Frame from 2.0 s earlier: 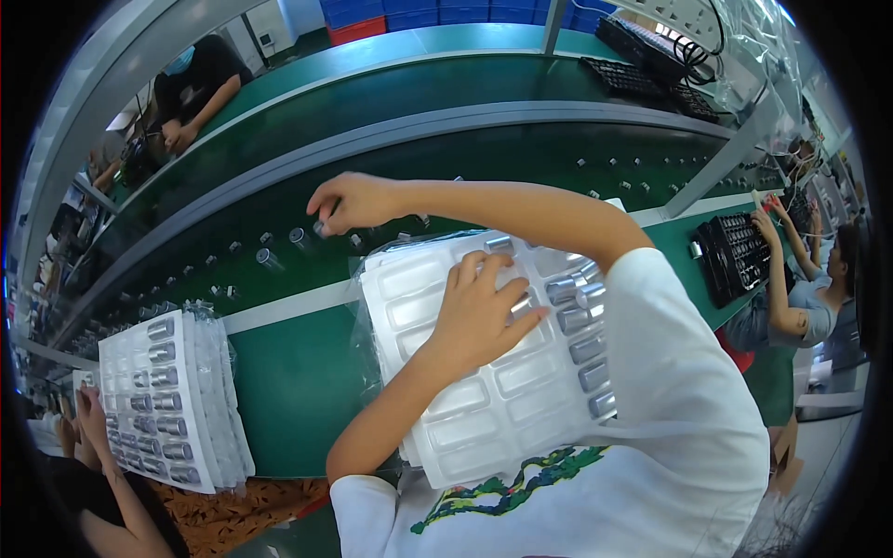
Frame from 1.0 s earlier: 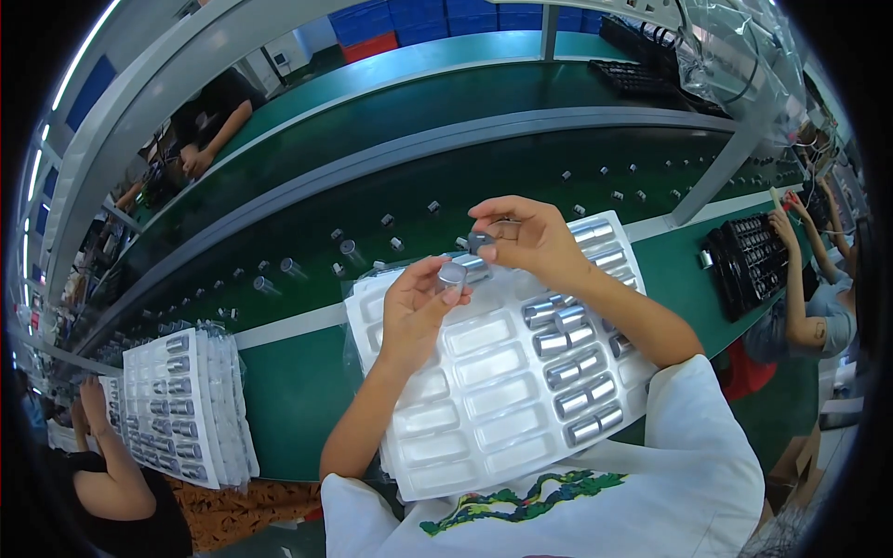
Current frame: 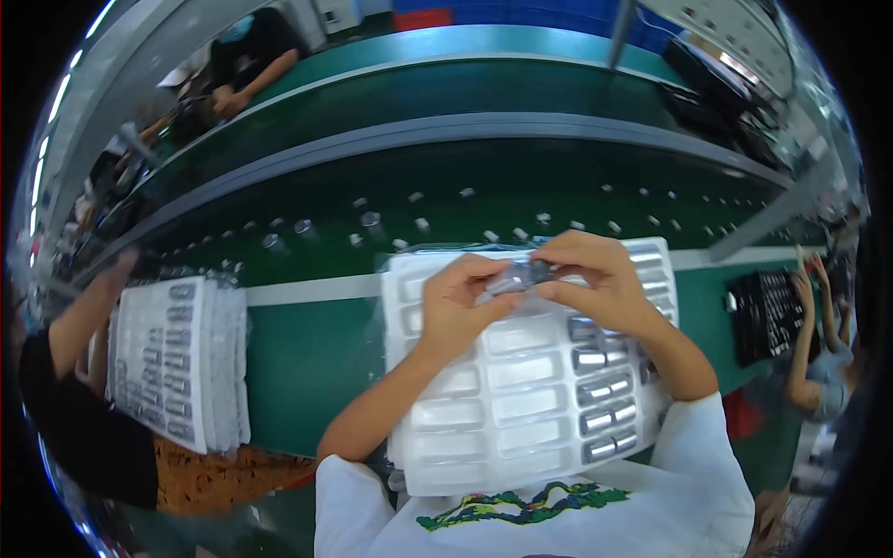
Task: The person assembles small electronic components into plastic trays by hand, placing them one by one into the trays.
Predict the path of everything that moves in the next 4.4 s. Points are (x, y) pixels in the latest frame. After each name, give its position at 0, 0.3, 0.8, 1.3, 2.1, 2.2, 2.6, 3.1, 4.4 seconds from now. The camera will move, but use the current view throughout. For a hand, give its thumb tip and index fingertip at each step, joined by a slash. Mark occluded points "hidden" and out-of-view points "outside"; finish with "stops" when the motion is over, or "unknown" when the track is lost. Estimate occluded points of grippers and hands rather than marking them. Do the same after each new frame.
silver cylindrical shell: (505, 279) (544, 283) (547, 278) (549, 289) (508, 276) (514, 272) (535, 269) (490, 190) (418, 208)
small dark plug insert: (539, 271) (552, 277) (559, 268) (564, 277) (528, 281) (531, 282) hidden hidden hidden
left hand: (516, 303)/(507, 265) (545, 309)/(535, 278) (548, 305)/(540, 274) (548, 315)/(542, 283) (510, 287)/(516, 258) (520, 289)/(521, 253) (549, 290)/(551, 274) (595, 355)/(602, 303) (561, 324)/(566, 296)
right hand: (546, 298)/(536, 257) (554, 299)/(543, 263) (560, 287)/(553, 254) (568, 303)/(559, 271) (535, 304)/(533, 271) (535, 303)/(534, 273) (532, 308)/(528, 270) (481, 199)/(485, 183) (582, 210)/(568, 214)

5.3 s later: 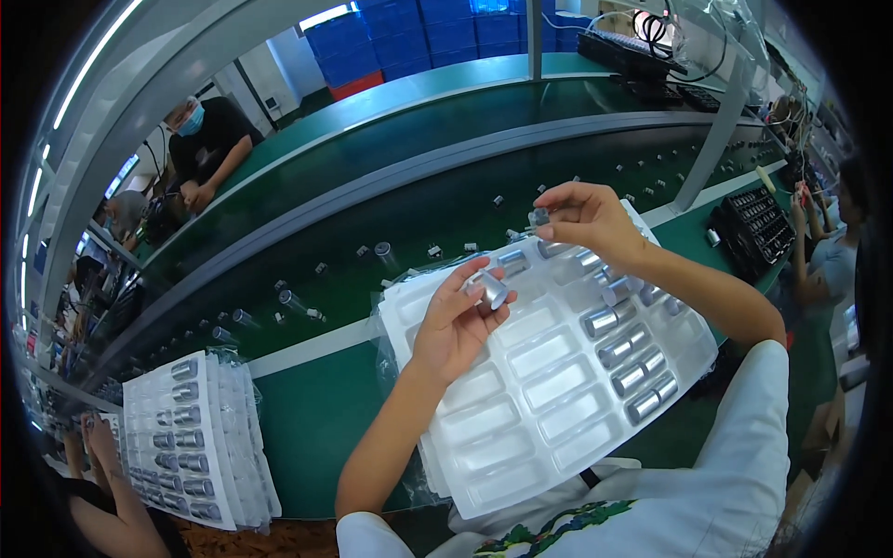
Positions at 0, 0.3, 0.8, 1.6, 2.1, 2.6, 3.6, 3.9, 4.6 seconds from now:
silver cylindrical shell: (490, 289) (495, 294) (484, 283) (462, 259) hidden hidden hidden hidden (318, 318)
small dark plug insert: (540, 218) (525, 254) (481, 281) hidden hidden hidden hidden hidden hidden
silver cylindrical shell: hidden hidden hidden hidden (669, 457) (669, 457) (658, 451) (657, 454) (641, 493)
left hand: (472, 284)/(486, 259) (486, 290)/(499, 270) (428, 284)/(453, 270) (477, 253)/(482, 238) (409, 221)/(402, 217) (374, 196)/(379, 192) (357, 125)/(338, 119) (223, 224)/(207, 224) (634, 482)/(639, 423)
right hand: (545, 238)/(535, 211) (537, 273)/(522, 242) (490, 315)/(476, 287) (667, 333)/(681, 284) (648, 434)/(643, 435) (587, 488)/(583, 489) (644, 454)/(654, 450) (603, 457)/(605, 457) (647, 467)/(673, 439)

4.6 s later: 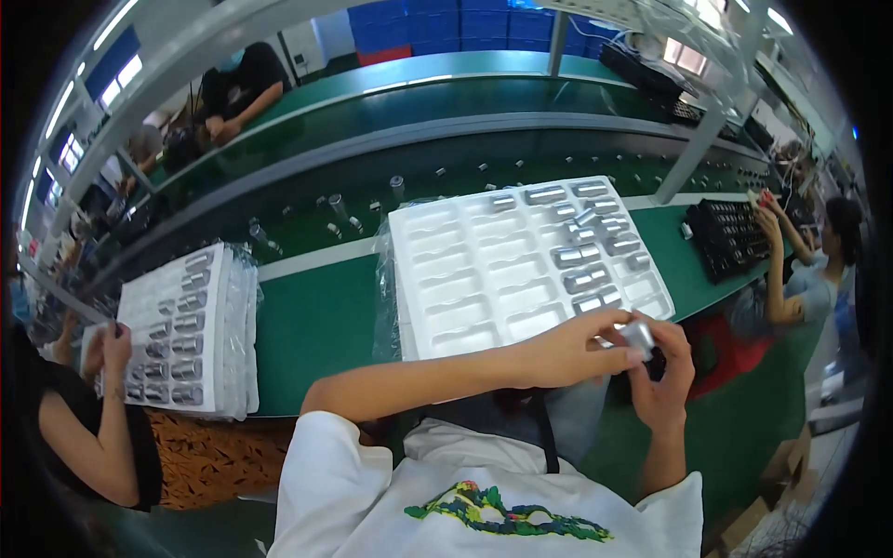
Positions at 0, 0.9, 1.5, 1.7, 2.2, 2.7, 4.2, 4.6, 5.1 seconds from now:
silver cylindrical shell: (636, 336) (546, 264) (536, 206) (546, 216) (544, 225) (538, 215) hidden (422, 179) (422, 179)
small dark plug insert: hidden (369, 210) (601, 220) (582, 239) (557, 252) (557, 246) hidden hidden hidden
small dark plug insert: hidden hidden hidden hidden hidden hidden hidden (409, 153) (588, 153)
left hand: (628, 346)/(627, 314) (568, 291)/(567, 277) (522, 221)/(534, 217) (530, 235)/(537, 230) (533, 256)/(544, 244) (547, 249)/(554, 238) (565, 324)/(585, 308) (539, 297)/(547, 281) (586, 263)/(578, 242)
right hand: (635, 352)/(655, 317) (386, 217)/(382, 206) (609, 217)/(597, 205) (587, 243)/(583, 223) (557, 269)/(566, 243) (552, 268)/(557, 238) (391, 210)/(381, 205) (413, 173)/(408, 156) (597, 140)/(588, 147)

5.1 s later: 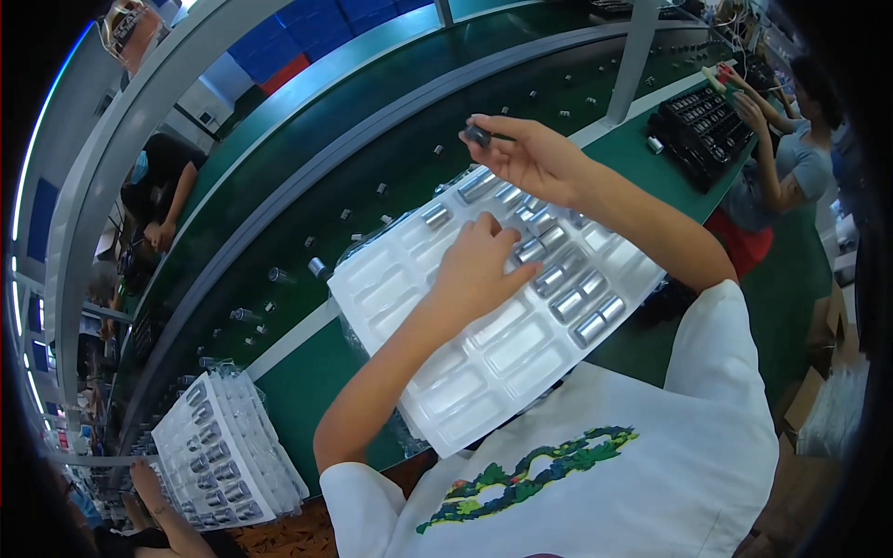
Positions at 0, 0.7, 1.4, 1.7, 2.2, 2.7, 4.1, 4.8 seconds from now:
silver cylindrical shell: hidden (461, 298) (461, 295) (467, 305) (483, 305) (333, 254) (290, 270) (290, 270)
small dark plug insert: (477, 135) (499, 263) (502, 272) (492, 303) (496, 323) hidden hidden hidden
silver cylindrical shell: (435, 216) (435, 216) (435, 216) (435, 216) (435, 216) hidden (446, 220) (452, 236)
small dark plug insert: hidden hidden hidden hidden hidden hidden (530, 161) (482, 195)
left hand: (527, 267)/(511, 241) (479, 324)/(455, 280) (460, 307)/(463, 281) (462, 315)/(470, 297) (512, 329)/(501, 292) (380, 276)/(366, 247) (452, 227)/(441, 207) (465, 239)/(447, 203)
right hand: (482, 115)/(476, 126) (512, 258)/(487, 240) (516, 287)/(495, 250) (515, 317)/(491, 289) (511, 327)/(500, 301) (373, 269)/(365, 258) (539, 147)/(517, 146) (500, 209)/(476, 177)

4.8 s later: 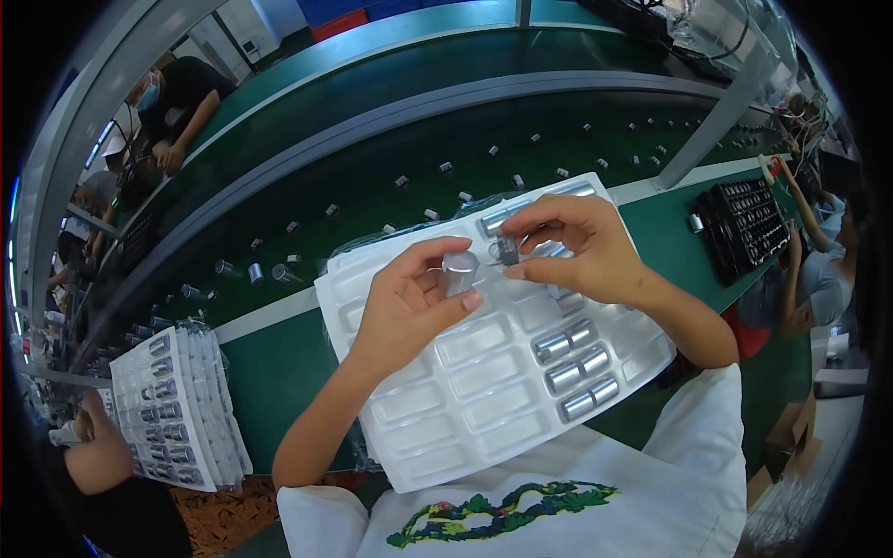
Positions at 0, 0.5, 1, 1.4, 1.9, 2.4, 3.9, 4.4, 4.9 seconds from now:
silver cylindrical shell: (458, 272) (446, 309) (365, 201) (343, 208) hidden hidden (278, 251) stops
small dark plug insert: (505, 250) (470, 300) (378, 191) (344, 207) hidden hidden hidden hidden hidden
silver cylindrical shell: (495, 223) (495, 223) (495, 223) (495, 223) (489, 207) (495, 203) (421, 339) (416, 347) (376, 322)
small dark plug insert: hidden hidden hidden hidden hidden (366, 184) (465, 293) (447, 338) (381, 314)
left hand: (471, 291)/(463, 241) (464, 326)/(454, 291) (377, 218)/(369, 186) (357, 218)/(344, 195) (379, 226)/(393, 204) (365, 191)/(370, 171) (441, 357)/(428, 319) (443, 363)/(430, 328) (408, 328)/(383, 295)
right hand: (519, 271)/(505, 226) (492, 316)/(469, 284) (530, 211)/(514, 179) (523, 238)/(511, 209) (498, 221)/(488, 203) (510, 193)/(478, 190) (478, 313)/(461, 271) (467, 362)/(451, 332) (412, 331)/(371, 297)

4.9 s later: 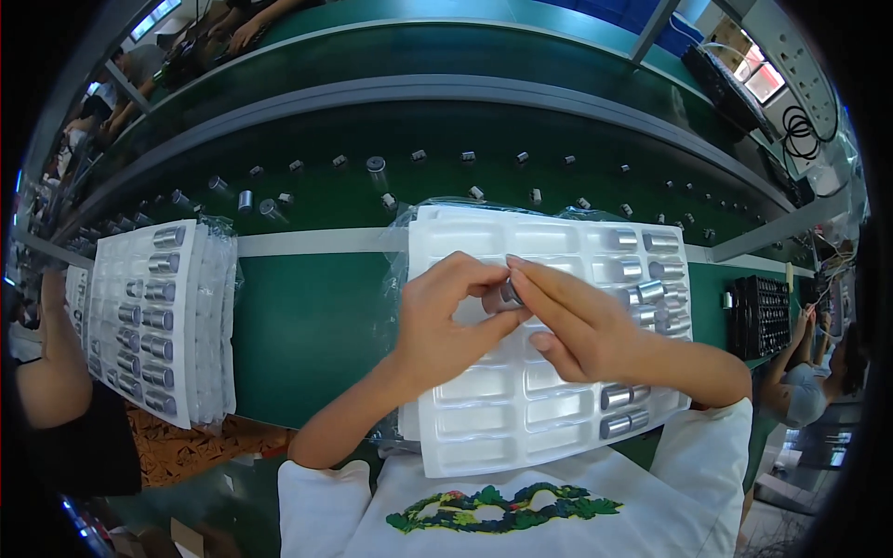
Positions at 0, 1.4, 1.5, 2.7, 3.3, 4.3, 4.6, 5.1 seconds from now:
silver cylindrical shell: (498, 296) (313, 212) stops
silver cylindrical shell: hidden (626, 304) (609, 308) (364, 194) (348, 204) stops
small dark plug insert: hidden (631, 172) (650, 223) hidden hidden hidden hidden hidden
silver cylindrical shell: hidden hidden hidden hidden hidden (555, 301) (538, 298) (376, 199)
small dark plug insert: hidden hidden hidden hidden (630, 143) (578, 296) (558, 284) (376, 191)
left hand: (511, 311)/(506, 269) (623, 324)/(632, 299) (611, 332)/(617, 298) (374, 201)/(361, 175) (590, 263)/(595, 239) (556, 318)/(567, 284) (550, 319)/(546, 286) (394, 214)/(378, 185)
right hand: (537, 317)/(512, 269) (658, 168)/(622, 160) (669, 219)/(639, 199) (422, 196)/(426, 175) (643, 131)/(623, 130) (588, 318)/(591, 292) (566, 311)/(565, 277) (417, 180)/(407, 163)

